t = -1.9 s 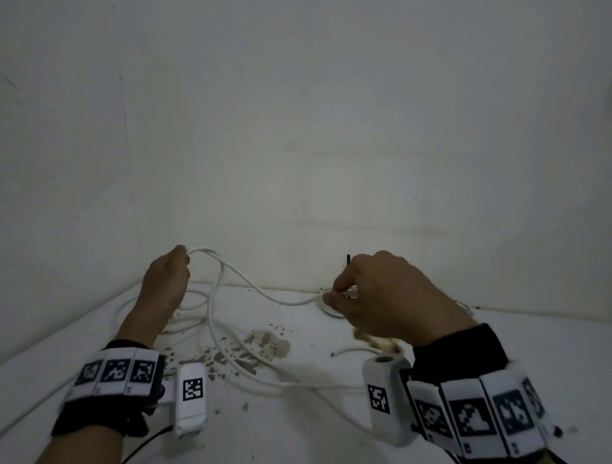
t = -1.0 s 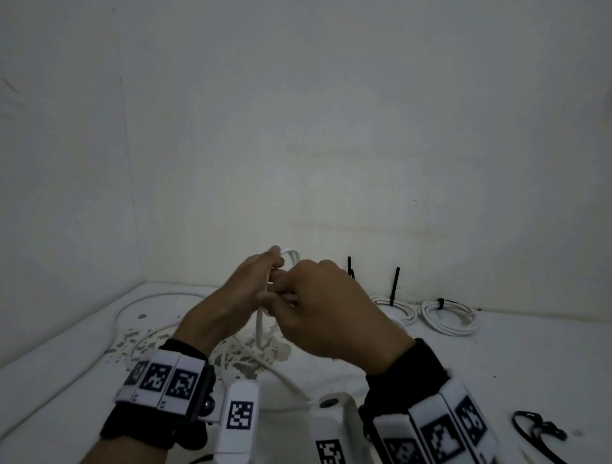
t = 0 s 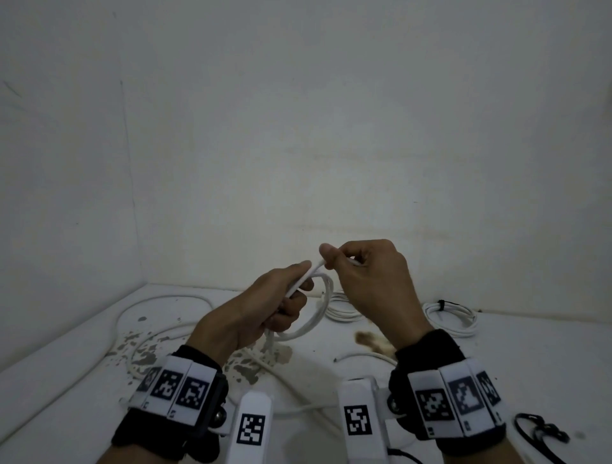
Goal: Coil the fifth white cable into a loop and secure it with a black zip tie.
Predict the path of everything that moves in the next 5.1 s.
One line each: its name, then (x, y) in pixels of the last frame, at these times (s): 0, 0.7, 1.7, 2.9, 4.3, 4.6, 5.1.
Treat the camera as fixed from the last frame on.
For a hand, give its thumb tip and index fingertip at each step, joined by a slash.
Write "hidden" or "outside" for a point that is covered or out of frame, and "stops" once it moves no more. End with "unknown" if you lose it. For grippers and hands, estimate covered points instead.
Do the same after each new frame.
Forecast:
white cable: (302, 304) (297, 287) (316, 295) (231, 295) (299, 311) (284, 302) (282, 295)
left hand: (308, 258)/(306, 289) (274, 242)/(256, 276) (286, 249)/(280, 282) (205, 270)/(195, 293) (308, 262)/(295, 291) (287, 259)/(266, 283) (270, 255)/(242, 276)
right hand: (323, 241)/(328, 269) (362, 272)/(370, 298) (326, 253)/(335, 292) (380, 262)/(382, 259) (293, 278)/(316, 275) (336, 286)/(350, 292) (358, 292)/(369, 303)

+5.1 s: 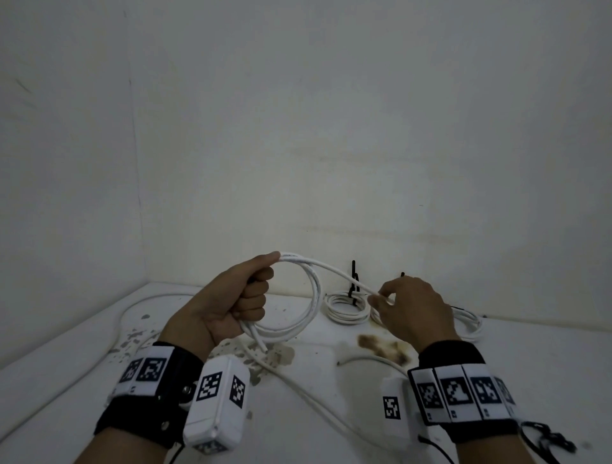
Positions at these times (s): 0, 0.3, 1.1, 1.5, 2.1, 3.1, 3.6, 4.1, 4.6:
white cable: (287, 297) (289, 298) (310, 290) (266, 283) (243, 287) (258, 273) (248, 280) (249, 282) (254, 276)
left hand: (276, 256)/(248, 277) (277, 262)/(251, 285) (275, 240)/(267, 279) (239, 239)/(226, 268) (220, 258)/(198, 282) (227, 236)/(220, 258) (218, 240)/(202, 268) (227, 246)/(200, 271) (221, 247)/(210, 270)
right hand: (362, 295)/(374, 306) (366, 253)/(360, 278) (311, 285)/(308, 253) (327, 284)/(352, 316) (368, 259)/(372, 263) (298, 323)/(292, 311) (346, 281)/(343, 281) (370, 284)/(356, 294) (329, 291)/(323, 290)

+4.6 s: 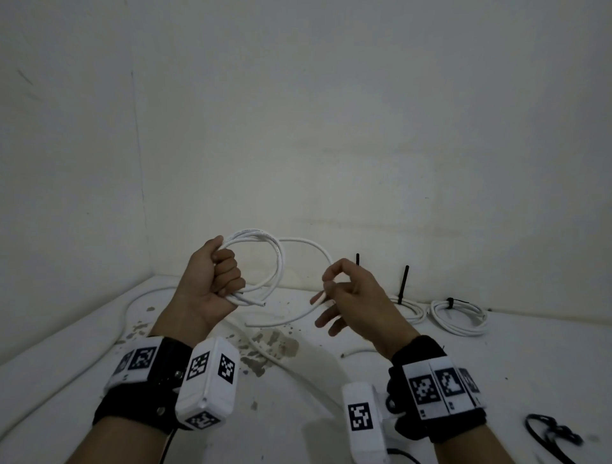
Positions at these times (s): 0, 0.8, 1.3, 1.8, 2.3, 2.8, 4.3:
white cable: (258, 268) (278, 262) (297, 272) (302, 329) (300, 325) (300, 326) (311, 300)
left hand: (224, 239)/(214, 261) (249, 231)/(264, 254) (275, 231)/(287, 268) (293, 238)/(300, 297) (301, 243)/(304, 298) (321, 263)/(291, 296) (309, 265)/(292, 275)
right hand: (333, 283)/(327, 282) (270, 303)/(280, 302) (280, 307)/(311, 303) (303, 282)/(297, 282) (316, 270)/(324, 276) (321, 265)/(326, 280) (334, 253)/(323, 284)

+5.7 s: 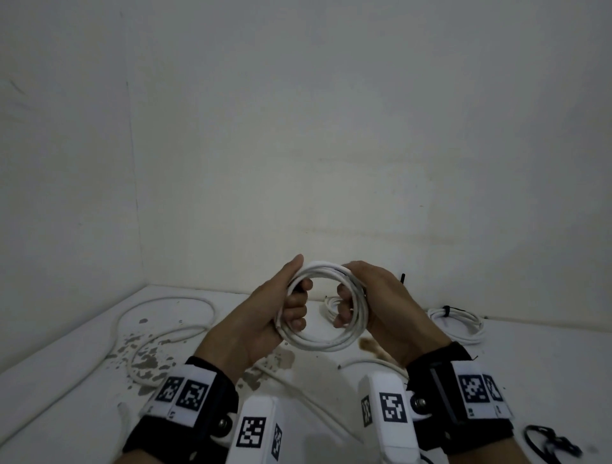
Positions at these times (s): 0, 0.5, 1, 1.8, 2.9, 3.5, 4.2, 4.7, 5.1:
white cable: (322, 306) (319, 354) (328, 350) (481, 387) (532, 416) (507, 407) (350, 360) (323, 348) (324, 351)
black zip tie: (553, 441) (553, 441) (553, 441) (553, 441) outside (559, 373) (359, 310) (343, 307) (349, 313)
left hand: (306, 258)/(307, 290) (331, 280)/(315, 323) (333, 292)/(309, 317) (476, 326)/(470, 351) (523, 350)/(521, 380) (496, 342)/(494, 370) (343, 302)/(348, 322) (331, 296)/(339, 307) (344, 303)/(354, 312)
right hand: (348, 266)/(333, 279) (319, 283)/(320, 306) (353, 286)/(339, 305) outside outside (569, 377)/(572, 378) (348, 322)/(344, 321) (346, 287)/(346, 294) (358, 291)/(350, 281)

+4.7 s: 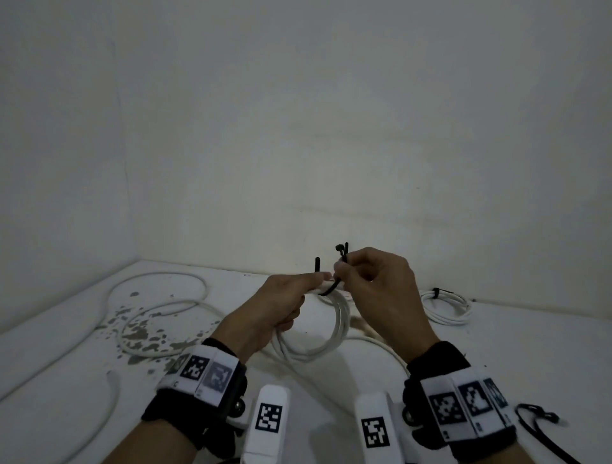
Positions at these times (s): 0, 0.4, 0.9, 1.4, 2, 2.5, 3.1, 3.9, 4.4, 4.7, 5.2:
white cable: (312, 323) (312, 326) (291, 328) (310, 321) (286, 319) (324, 325) (328, 318) (398, 302) (383, 294) (361, 289) (326, 284)
black zip tie: (333, 284) (338, 291) (324, 298) (340, 285) (302, 281) (352, 271) (334, 285) (413, 281) (390, 273) (364, 267) (344, 277)
left hand: (321, 273)/(329, 284) (334, 280)/(344, 289) (323, 293)/(328, 298) (336, 276)/(345, 289) (301, 262)/(309, 290) (333, 267)/(342, 289) (311, 256)/(307, 284) (379, 301)/(388, 305) (368, 272)/(379, 278) (338, 263)/(339, 275) (314, 252)/(304, 276)
right hand: (336, 264)/(336, 271) (349, 269)/(341, 259) (323, 295)/(320, 290) (349, 262)/(354, 276) (307, 293)/(306, 307) (383, 234)/(377, 257) (356, 302)/(343, 293) (427, 313)/(418, 310) (414, 301)/(403, 287) (388, 295)/(378, 279) (350, 257)/(335, 277)

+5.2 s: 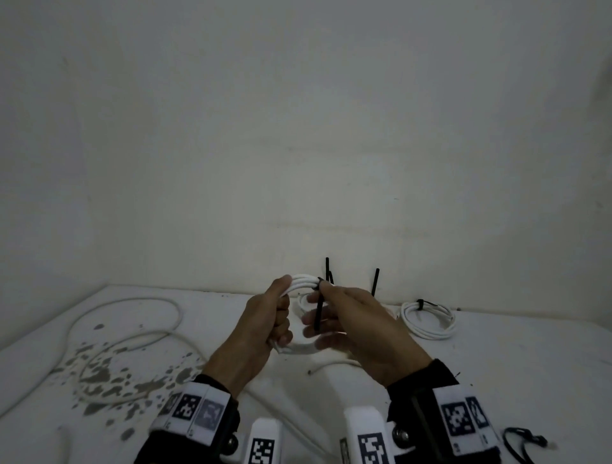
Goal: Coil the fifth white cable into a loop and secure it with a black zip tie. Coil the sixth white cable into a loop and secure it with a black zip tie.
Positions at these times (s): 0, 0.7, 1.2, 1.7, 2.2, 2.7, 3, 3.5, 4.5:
white cable: (300, 312) (298, 311) (297, 318) (307, 316) (343, 325) (389, 308) (382, 306) (380, 305) (353, 319)
black zip tie: (319, 302) (325, 291) (324, 298) (325, 285) (353, 287) (405, 284) (395, 284) (396, 284) (369, 299)
left hand: (287, 277)/(277, 305) (296, 278)/(279, 309) (300, 286)/(281, 314) (295, 273)/(287, 306) (308, 300)/(324, 308) (361, 312)/(375, 308) (355, 312)/(355, 309) (356, 316)/(361, 317) (75, 347)/(86, 347)
right hand: (324, 282)/(309, 305) (328, 290)/(323, 299) (329, 303)/(340, 305) (363, 267)/(330, 300) (357, 341)/(363, 346) (392, 326)/(392, 327) (384, 321)/(384, 324) (375, 314)/(386, 332) (122, 397)/(153, 395)

